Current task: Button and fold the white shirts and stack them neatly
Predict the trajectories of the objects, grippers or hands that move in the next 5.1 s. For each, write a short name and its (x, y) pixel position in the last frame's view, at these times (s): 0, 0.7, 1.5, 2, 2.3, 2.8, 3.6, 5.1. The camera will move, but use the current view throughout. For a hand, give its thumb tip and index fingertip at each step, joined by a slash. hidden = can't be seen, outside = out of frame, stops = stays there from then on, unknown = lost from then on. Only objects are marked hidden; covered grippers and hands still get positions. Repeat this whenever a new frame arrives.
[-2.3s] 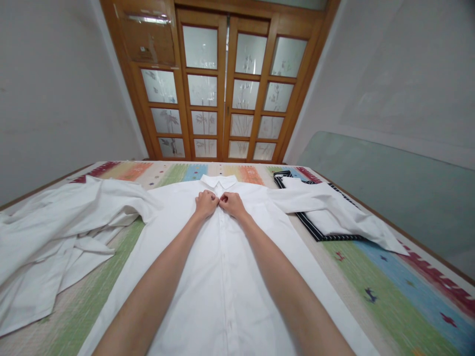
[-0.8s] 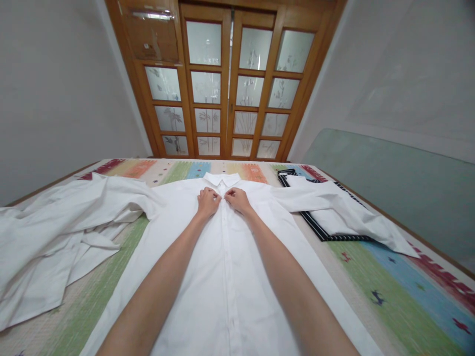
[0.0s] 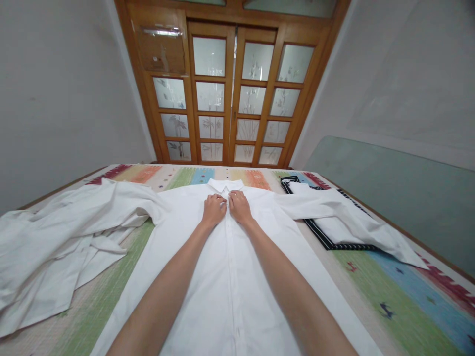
left hand: (224, 205)/(228, 204) (228, 210)/(230, 209) (217, 207)/(213, 198) (188, 209)/(182, 200) (187, 212)/(183, 203) (212, 230)/(209, 216) (222, 225)/(220, 213) (229, 229)/(229, 230)
right hand: (230, 199)/(227, 197) (228, 200)/(223, 193) (226, 234)/(226, 213) (254, 211)/(261, 202) (252, 217)/(258, 205) (235, 227)/(239, 214) (238, 221)/(237, 212) (234, 228)/(230, 230)

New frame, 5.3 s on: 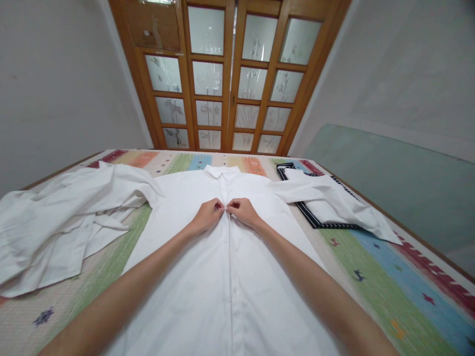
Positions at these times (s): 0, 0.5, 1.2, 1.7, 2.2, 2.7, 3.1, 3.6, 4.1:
right hand: (228, 210)/(225, 212) (228, 208)/(227, 212) (227, 210)/(229, 213) (231, 209)/(226, 211) (228, 210)/(228, 213) (226, 210)/(230, 216) (225, 211)/(229, 217) (226, 209)/(223, 210) (223, 229)/(220, 223)

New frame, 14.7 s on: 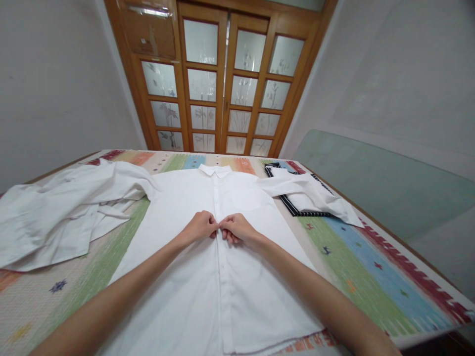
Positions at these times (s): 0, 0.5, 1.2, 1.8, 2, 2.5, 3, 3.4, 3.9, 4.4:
left hand: (218, 227)/(216, 234) (217, 227)/(215, 233) (216, 228)/(213, 233) (215, 228)/(213, 229) (212, 228)/(215, 230) (210, 262)/(216, 261) (210, 272)/(218, 273) (218, 273)/(220, 274) (222, 270)/(220, 267) (222, 271)/(217, 271)
right hand: (220, 227)/(220, 231) (220, 228)/(219, 231) (219, 228)/(220, 232) (218, 227)/(217, 229) (217, 227)/(219, 227) (220, 270)/(225, 273) (227, 270)/(228, 278) (231, 273)/(227, 275) (224, 270)/(224, 275) (225, 274)/(224, 275)

